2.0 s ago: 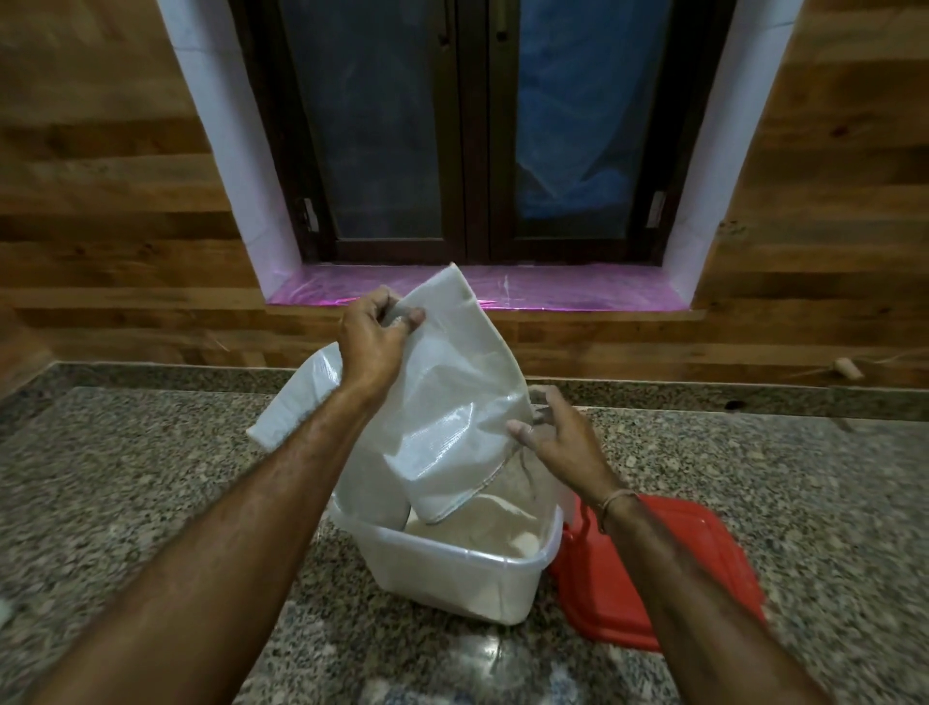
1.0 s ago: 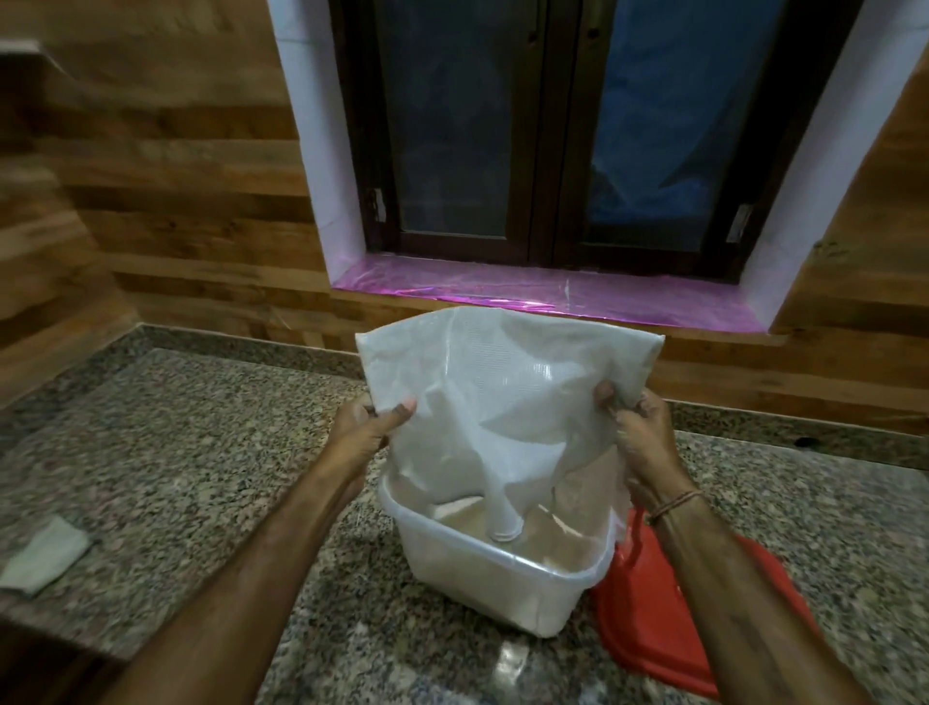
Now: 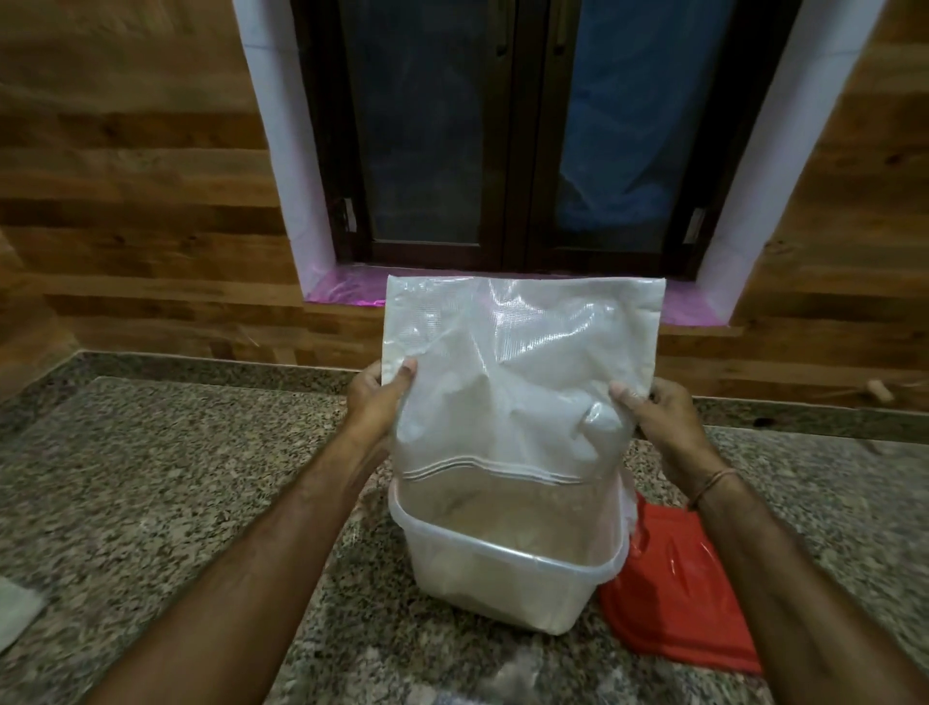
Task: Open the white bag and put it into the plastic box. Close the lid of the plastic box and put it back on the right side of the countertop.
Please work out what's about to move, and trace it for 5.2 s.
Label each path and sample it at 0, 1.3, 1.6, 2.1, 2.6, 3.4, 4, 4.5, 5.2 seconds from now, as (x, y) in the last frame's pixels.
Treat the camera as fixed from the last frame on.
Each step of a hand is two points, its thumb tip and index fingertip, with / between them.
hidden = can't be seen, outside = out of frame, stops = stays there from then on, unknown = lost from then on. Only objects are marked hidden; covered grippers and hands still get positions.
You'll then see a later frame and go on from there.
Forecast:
white plastic bag: (515, 378) (279, 547) (272, 552) (247, 546) stops
red plastic lid: (694, 584) (694, 584) (694, 584) (694, 584) (694, 584) (668, 577) (744, 466) (518, 445) (525, 477)
left hand: (415, 360)/(415, 365) (160, 584)/(149, 575) (166, 583)/(141, 566) (280, 450)/(256, 424) (606, 507)/(563, 436) (682, 509)/(632, 438) (671, 419)/(651, 437) (445, 412)/(423, 407) (450, 439)/(426, 464)
right hand: (613, 387)/(606, 381) (356, 542)/(371, 532) (353, 558)/(368, 525) (313, 454)/(338, 416) (639, 456)/(663, 434) (729, 581)/(780, 590) (859, 485)/(854, 472) (597, 438)/(617, 432) (595, 470)/(628, 465)

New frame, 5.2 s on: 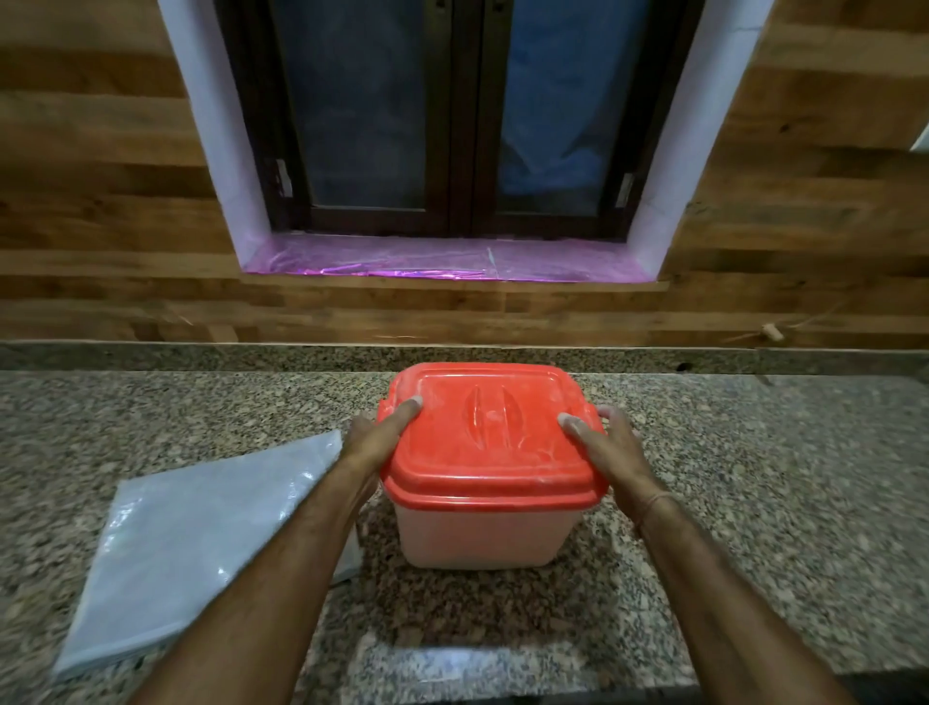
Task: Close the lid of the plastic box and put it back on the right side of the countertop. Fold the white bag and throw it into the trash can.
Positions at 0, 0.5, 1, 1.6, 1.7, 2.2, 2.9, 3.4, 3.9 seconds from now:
white plastic bag: (203, 541) (203, 541) (203, 541) (203, 541) (203, 541) (203, 541) (244, 528) (324, 528) (349, 559)
translucent plastic box: (486, 519) (486, 519) (479, 538) (483, 423) (481, 402) (473, 395) (483, 382) stops
red plastic lid: (492, 429) (488, 438) (485, 442) (489, 343) (486, 327) (479, 320) stops
left hand: (423, 397)/(398, 426) (407, 407)/(363, 416) (414, 409)/(371, 395) (445, 322)/(421, 327) (448, 305)/(420, 313) (437, 296)/(409, 304) (202, 534)/(111, 544) (250, 593)/(217, 586) (270, 525)/(255, 538)
right hand: (559, 412)/(585, 406) (562, 418)/(585, 432) (560, 420)/(588, 396) (547, 333)/(546, 353) (542, 318)/(540, 340) (528, 310)/(525, 328) (346, 536)/(361, 530) (351, 558)/(354, 562) (414, 541)/(408, 534)

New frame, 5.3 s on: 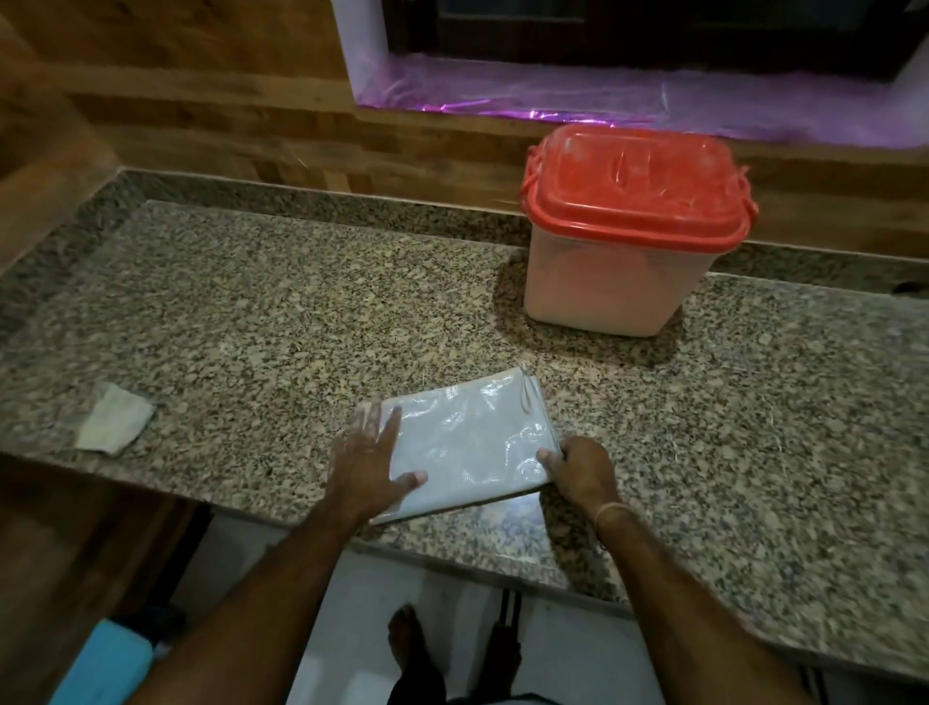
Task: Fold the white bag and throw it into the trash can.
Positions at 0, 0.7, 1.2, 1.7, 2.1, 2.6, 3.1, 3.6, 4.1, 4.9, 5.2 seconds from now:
white plastic bag: (457, 443) (489, 453) (491, 444) (458, 438) (452, 454) (277, 491) outside outside outside (139, 689) (138, 695)
blue dustpan: (102, 667) (102, 667) (102, 667) (102, 667) (102, 667) (102, 667) (102, 667) (102, 667) (119, 669) (155, 644) (147, 626)
left hand: (427, 474)/(393, 407) (456, 444)/(426, 429) (451, 429)/(444, 437) (420, 442)/(408, 467) (418, 473)/(400, 476) (194, 534)/(194, 529) outside outside outside outside (21, 640)/(1, 627)
right hand: (541, 453)/(563, 473) (523, 465)/(528, 465) (554, 427)/(547, 439) (513, 434)/(525, 474) (499, 459)/(502, 457) (291, 495)/(311, 486) outside outside/(159, 687) outside (181, 670)/(181, 680) (167, 674)/(169, 693)

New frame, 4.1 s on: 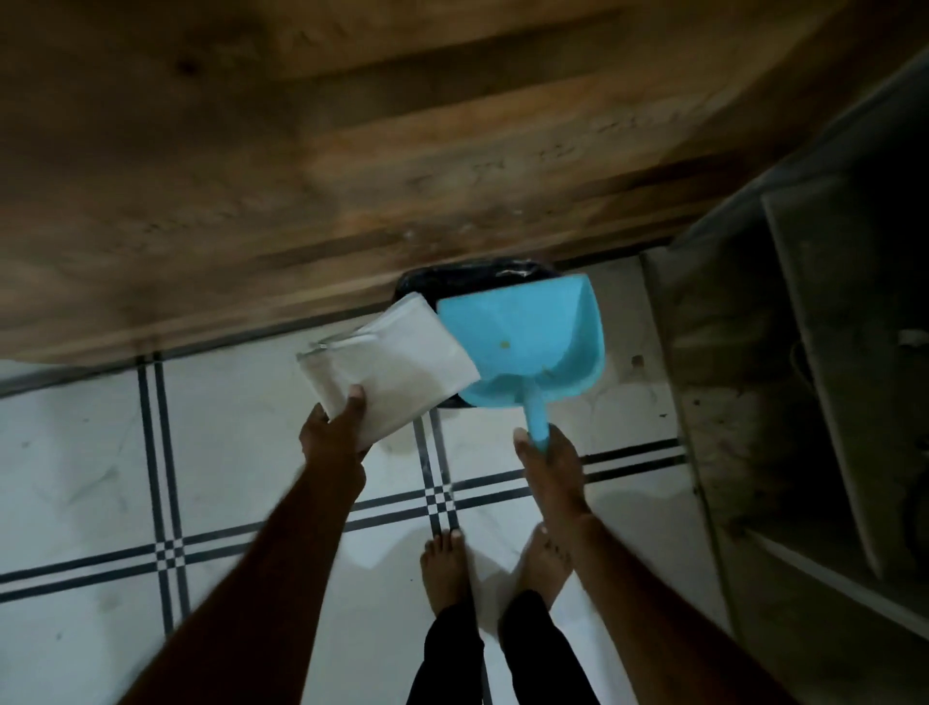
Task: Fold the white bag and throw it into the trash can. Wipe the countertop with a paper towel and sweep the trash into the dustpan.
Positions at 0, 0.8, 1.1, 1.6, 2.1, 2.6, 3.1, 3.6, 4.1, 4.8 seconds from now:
white plastic bag: (389, 368) (472, 344) (466, 344) (466, 344) (466, 344) hidden hidden hidden hidden hidden
blue dustpan: (523, 343) (641, 432) (914, 599) outside outside outside hidden outside outside hidden
left hand: (360, 386)/(352, 394) (508, 347)/(471, 320) outside unknown
right hand: (517, 432)/(523, 450) (653, 528)/(649, 548) outside unknown

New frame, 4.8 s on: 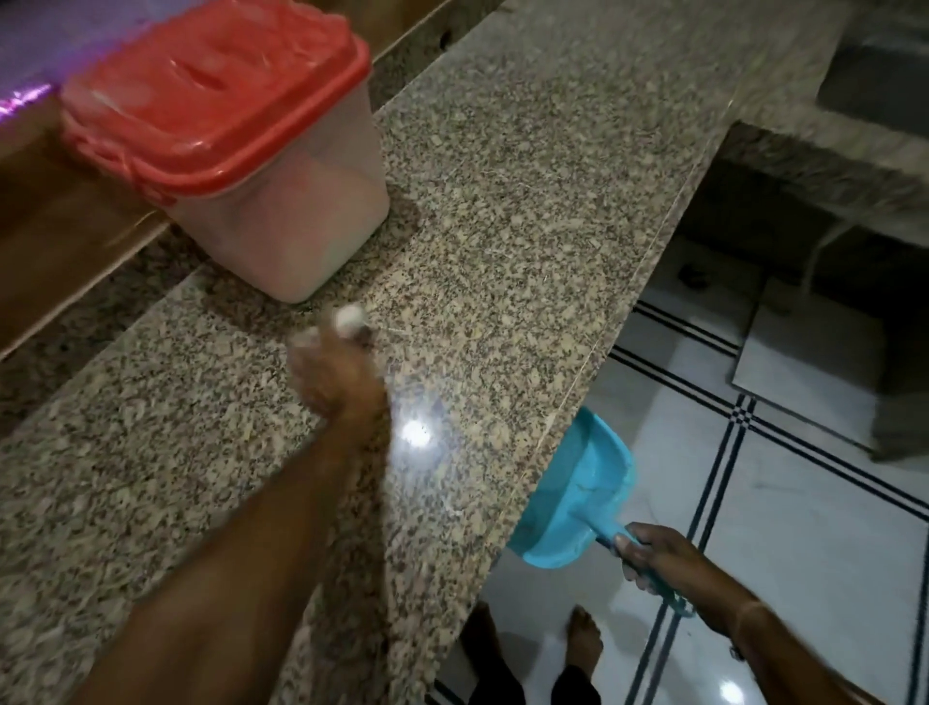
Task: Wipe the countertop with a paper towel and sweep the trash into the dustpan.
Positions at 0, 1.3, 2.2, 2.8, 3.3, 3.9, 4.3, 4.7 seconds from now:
white paper towel: (345, 321) (521, 303) (539, 218) (484, 270) (486, 381) (307, 506) (452, 455) (352, 583)
blue dustpan: (575, 491) (606, 416) (622, 383) (618, 400) (605, 434) (573, 483) (561, 506) (571, 487)
left hand: (346, 341)/(327, 338) (533, 301)/(520, 290) (570, 216)/(555, 208) (502, 250)/(497, 259) (501, 375)/(497, 365) (312, 518)/(295, 522) (457, 473)/(447, 465) (378, 609)/(346, 617)
right hand: (614, 536)/(617, 562) (651, 450)/(655, 471) (673, 406)/(682, 430) (673, 426)/(675, 450) (661, 466)/(662, 488) (628, 523)/(625, 544) (618, 535)/(618, 556) (629, 511)/(630, 532)

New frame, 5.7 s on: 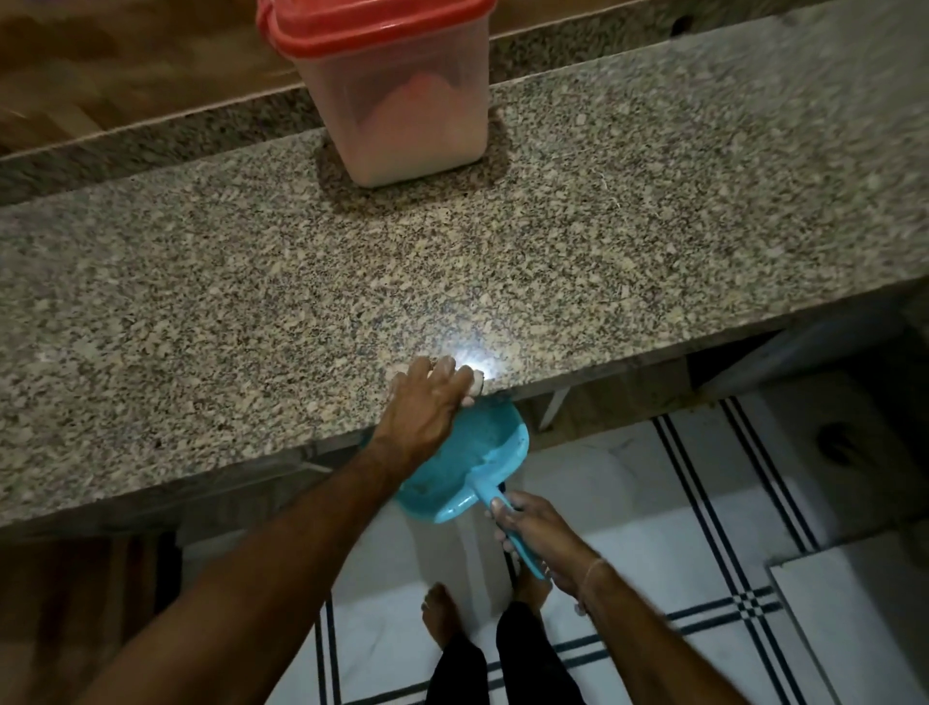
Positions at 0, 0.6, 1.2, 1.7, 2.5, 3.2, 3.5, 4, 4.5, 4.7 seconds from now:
white paper towel: (467, 382) (428, 373) (463, 445) (454, 390) (440, 443) outside outside outside outside outside
blue dustpan: (464, 458) (458, 452) (456, 454) (461, 458) (428, 477) outside outside outside outside outside
left hand: (459, 393)/(459, 385) (423, 369)/(427, 351) (454, 446)/(461, 440) (443, 407)/(457, 374) (425, 454)/(441, 436) outside outside outside outside outside
right hand: (493, 502)/(486, 518) (491, 488)/(484, 502) (487, 495)/(481, 509) (487, 500)/(481, 519) (469, 524)/(466, 540) outside outside outside outside outside

